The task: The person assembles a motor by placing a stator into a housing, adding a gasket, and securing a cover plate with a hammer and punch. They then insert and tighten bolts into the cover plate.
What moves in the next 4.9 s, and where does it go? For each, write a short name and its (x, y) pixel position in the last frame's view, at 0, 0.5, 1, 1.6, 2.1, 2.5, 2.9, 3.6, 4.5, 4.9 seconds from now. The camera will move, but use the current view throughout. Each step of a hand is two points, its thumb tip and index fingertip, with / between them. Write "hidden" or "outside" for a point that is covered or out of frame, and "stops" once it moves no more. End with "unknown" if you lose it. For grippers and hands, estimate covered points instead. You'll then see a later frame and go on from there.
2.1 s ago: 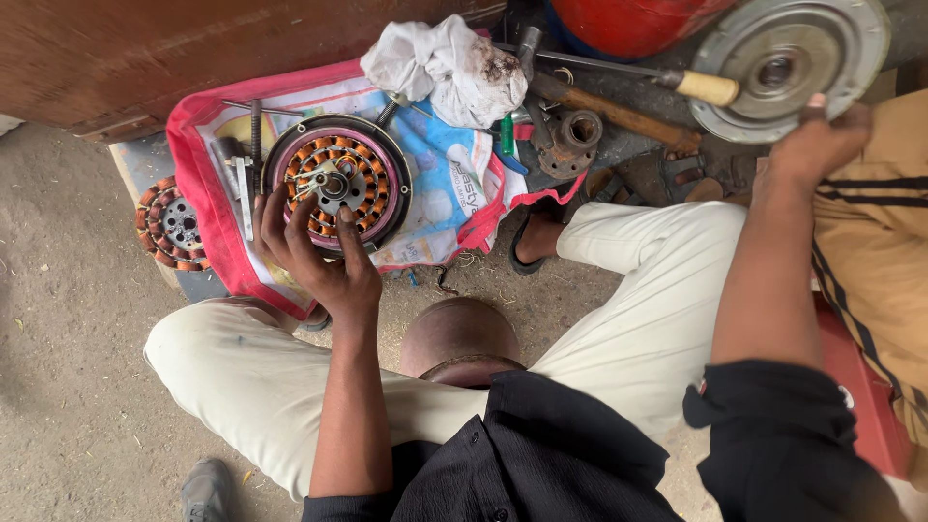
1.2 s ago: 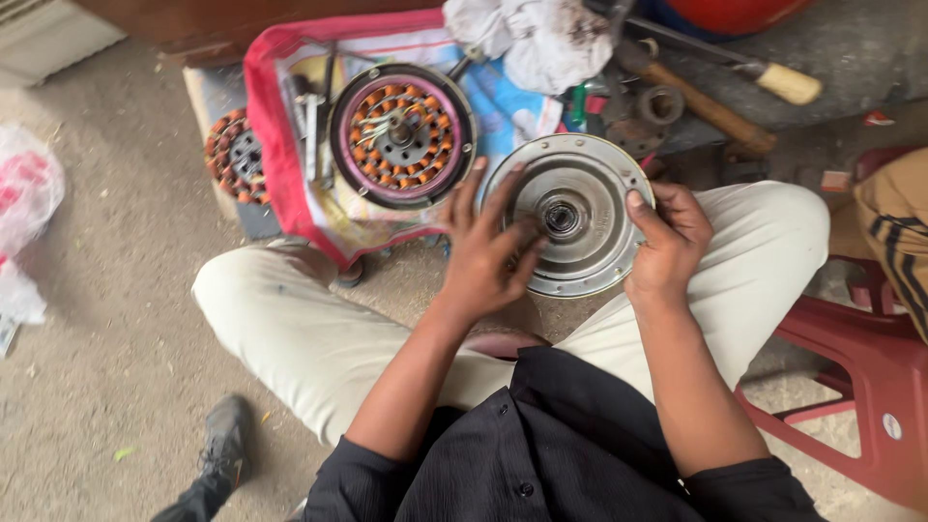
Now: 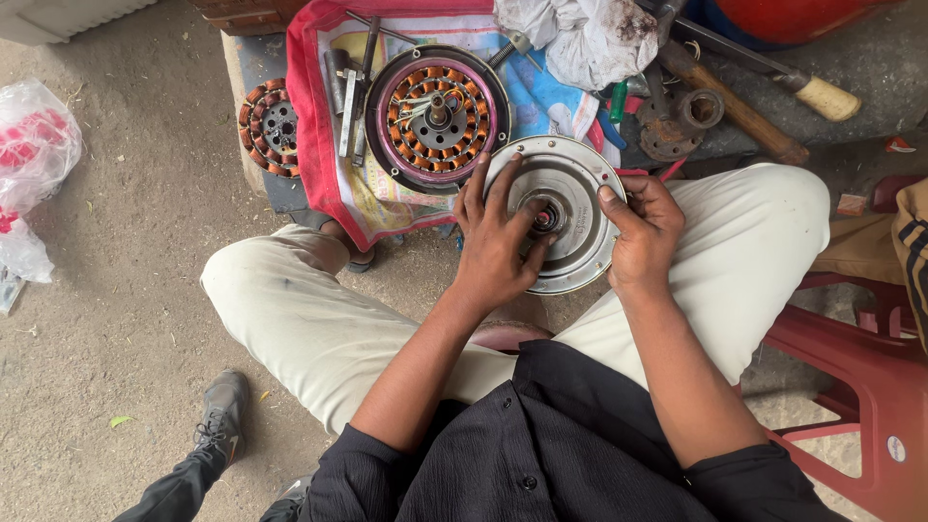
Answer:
round cream metal cover plate: (551, 215) (553, 213) (553, 209) (553, 206) (596, 205) (631, 210) (600, 208) (564, 191) (561, 148) (559, 141)
small metal washer: (544, 216) (542, 214) (530, 220) (524, 225) (534, 207) hidden hidden hidden hidden hidden
left hand: (546, 240)/(543, 210) (533, 245)/(539, 215) (532, 234)/(525, 214) (533, 230)/(519, 210) (534, 209)/(516, 205) (655, 22)/(611, 8) (508, 229)/(531, 184) (529, 212)/(514, 220) (527, 210)/(489, 169) (519, 203)/(487, 171)
right hand: (605, 191)/(611, 186) (608, 188)/(615, 183) (609, 188)/(616, 181) (608, 185)/(617, 178) (649, 191)/(663, 186) (686, 200)/(702, 197) (660, 206)/(655, 173) (636, 187)/(606, 224) (618, 160)/(603, 183) (618, 176)/(613, 180)

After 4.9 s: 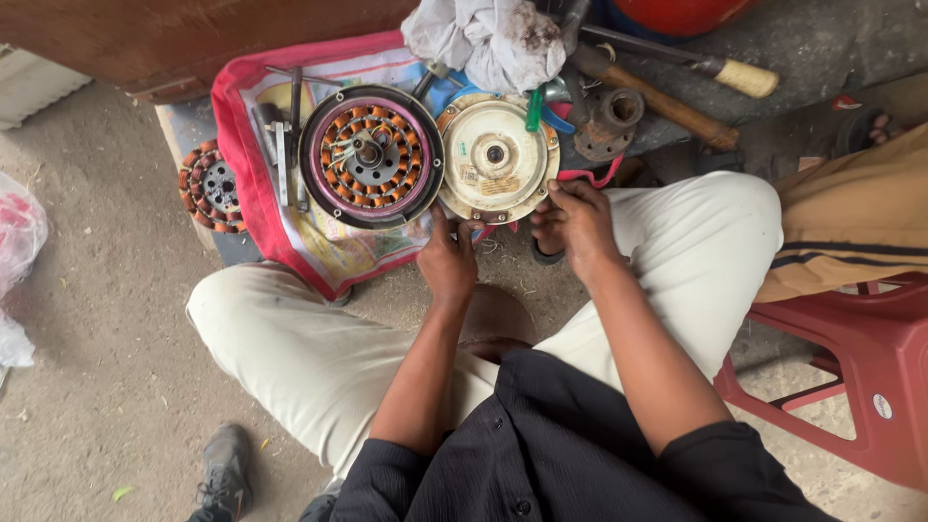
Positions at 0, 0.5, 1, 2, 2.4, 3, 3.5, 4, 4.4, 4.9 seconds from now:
round cream metal cover plate: (494, 158) (495, 159) (494, 159) (542, 139) stops
wooden-handled ball-peen hammer: (648, 96) (648, 96) (681, 81) (693, 193) (689, 188) (690, 182) (693, 182) (685, 185) (678, 181) (672, 186)
red metal tool bucket: (676, 15) (676, 15) (676, 15) outside outside outside outside outside stops
left hand: (468, 223)/(432, 197) (474, 237)/(445, 221) (484, 221)/(481, 222) outside outside outside outside outside (788, 10)/outside (727, 2)/(698, 11)
right hand: (556, 184)/(553, 188) (671, 115)/(685, 63) (669, 99)/(704, 65) (718, 140)/(701, 165) (709, 139)/(692, 164) (709, 128)/(693, 153) (715, 122)/(702, 150) (714, 123)/(702, 148) (708, 117)/(694, 143) (699, 122)/(689, 148)

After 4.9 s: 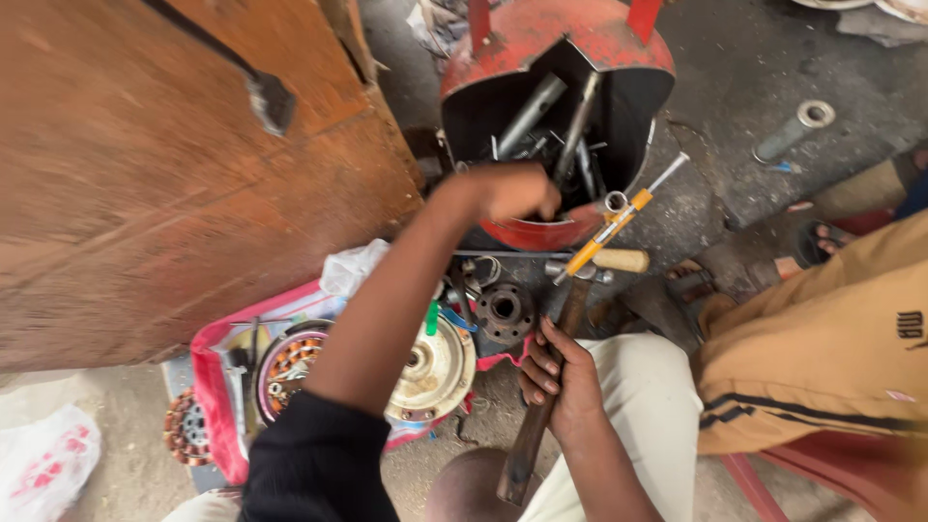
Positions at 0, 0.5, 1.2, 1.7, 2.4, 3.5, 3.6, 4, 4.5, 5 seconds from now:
round cream metal cover plate: (426, 362) (426, 362) (426, 362) (426, 362) (426, 362) (426, 362) (426, 362) (396, 383) (401, 378) (408, 370)
wooden-handled ball-peen hammer: (550, 377) (551, 365) (554, 357) (551, 358) (547, 366) (520, 410) (511, 415) (476, 419) (498, 403) (504, 404)
yellow T-handle wrench: (613, 228) (558, 222) (447, 223) (480, 230) (602, 229) stops
red T-handle socket wrench: (589, 212) (585, 186) (485, 156) (492, 152) (545, 111) hidden hidden hidden hidden hidden
left hand: (547, 225)/(539, 226) (599, 175)/(587, 211) (456, 146)/(496, 191) (457, 130)/(509, 207) (465, 261)/(459, 241) (429, 399)/(410, 372) (433, 415)/(410, 382) (424, 440)/(405, 415) (421, 435)/(404, 413) (427, 431)/(412, 417)
right hand: (551, 321)/(549, 345) (551, 315)/(550, 338) (554, 311)/(552, 332) (552, 315)/(551, 332) (550, 311)/(549, 333) (513, 355)/(516, 376) (497, 371)/(504, 391) (440, 419)/(460, 424) (471, 392)/(486, 397) (477, 382)/(493, 392)

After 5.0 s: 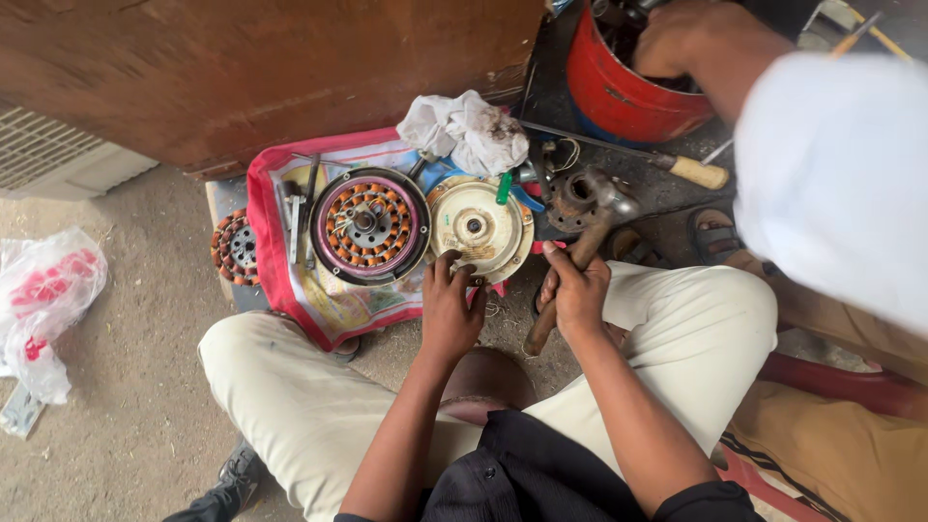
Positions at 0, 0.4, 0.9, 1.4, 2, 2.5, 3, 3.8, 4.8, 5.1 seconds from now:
wooden-handled ball-peen hammer: (571, 273) (575, 273) (582, 269) (590, 260) (587, 262) (587, 264) (582, 263) (547, 279) (549, 281) (580, 278)
steel rod punch: hidden hidden hidden hidden (595, 92) (471, 179) (474, 209) (476, 223) (466, 232) (450, 197)
left hand: (485, 288)/(473, 273) (486, 289)/(476, 271) (554, 186)/(561, 174) (549, 179)/(547, 180) (555, 77)/(556, 50) (445, 145)/(438, 131) (477, 194)/(470, 176) (477, 230)/(481, 212) (467, 233)/(477, 216) (470, 211)/(471, 200)
right hand: (549, 247)/(561, 261) (556, 240)/(564, 255) (563, 237)/(570, 251) (577, 226)/(582, 240) (575, 224)/(575, 235) (572, 232)/(576, 240) (566, 234)/(571, 244) (501, 284)/(519, 208) (503, 269)/(508, 202) (537, 278)/(545, 207)

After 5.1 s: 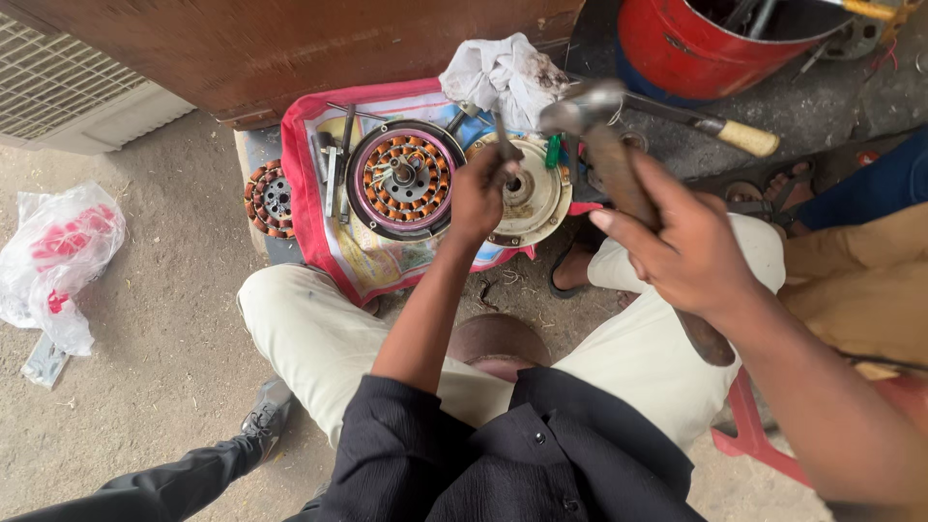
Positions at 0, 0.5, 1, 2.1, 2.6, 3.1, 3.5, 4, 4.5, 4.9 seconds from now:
round cream metal cover plate: (518, 190) (518, 190) (518, 190) (518, 190) (514, 190) (514, 190) (525, 204) (513, 232) (425, 189) (412, 184)
wooden-handled ball-peen hammer: (648, 225) (794, 210) (781, 170) (748, 171) stops
steel rod punch: (505, 145) (478, 231) (491, 234) (641, 109) (599, 118) stops
left hand: (514, 165)/(515, 154) (497, 251)/(498, 247) (509, 254)/(509, 250) (544, 239)/(547, 254) (504, 233)/(510, 235) (508, 233)/(514, 230) (430, 223)/(440, 236) (428, 230)/(432, 234) (334, 233)/(360, 236) (353, 205)/(350, 197)
right hand: (602, 225)/(613, 152) (736, 201)/(740, 148) (731, 178)/(726, 151) (645, 144)/(651, 109) (621, 165)/(626, 150) (570, 194)/(563, 190) (587, 210)/(584, 207) (578, 240)/(561, 230) (489, 160)/(477, 167) (480, 156)/(471, 163)

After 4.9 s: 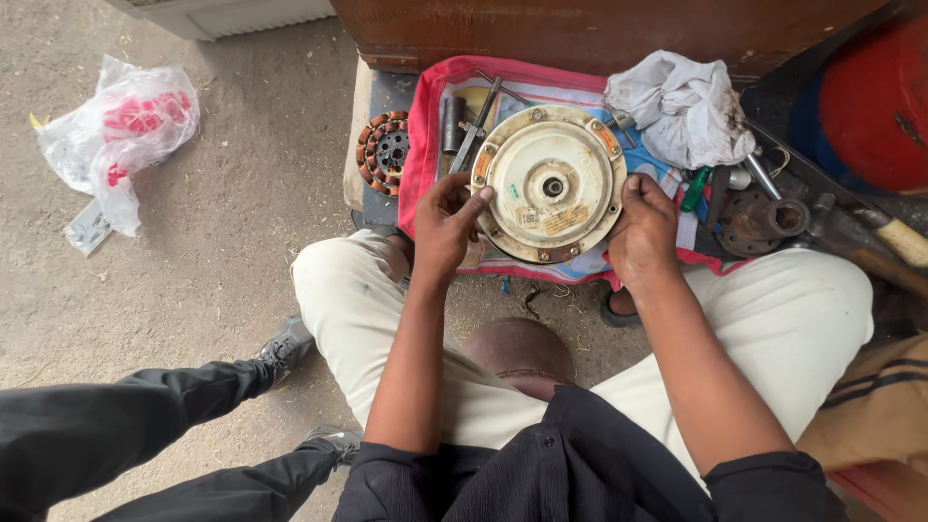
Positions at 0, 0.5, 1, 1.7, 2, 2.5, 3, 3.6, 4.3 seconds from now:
left hand: (489, 190)/(482, 179) (500, 193)/(480, 194) (510, 200)/(475, 191) (513, 202)/(476, 195) (512, 203)/(476, 199) (509, 204)/(474, 196) (481, 196)/(472, 188) (480, 215)/(464, 229) (490, 200)/(457, 180)
right hand: (631, 178)/(618, 182) (608, 193)/(612, 180) (606, 196)/(611, 176) (605, 198)/(610, 178) (605, 199)/(609, 179) (601, 199)/(605, 182) (600, 216)/(611, 207) (603, 216)/(614, 188) (618, 202)/(628, 179)

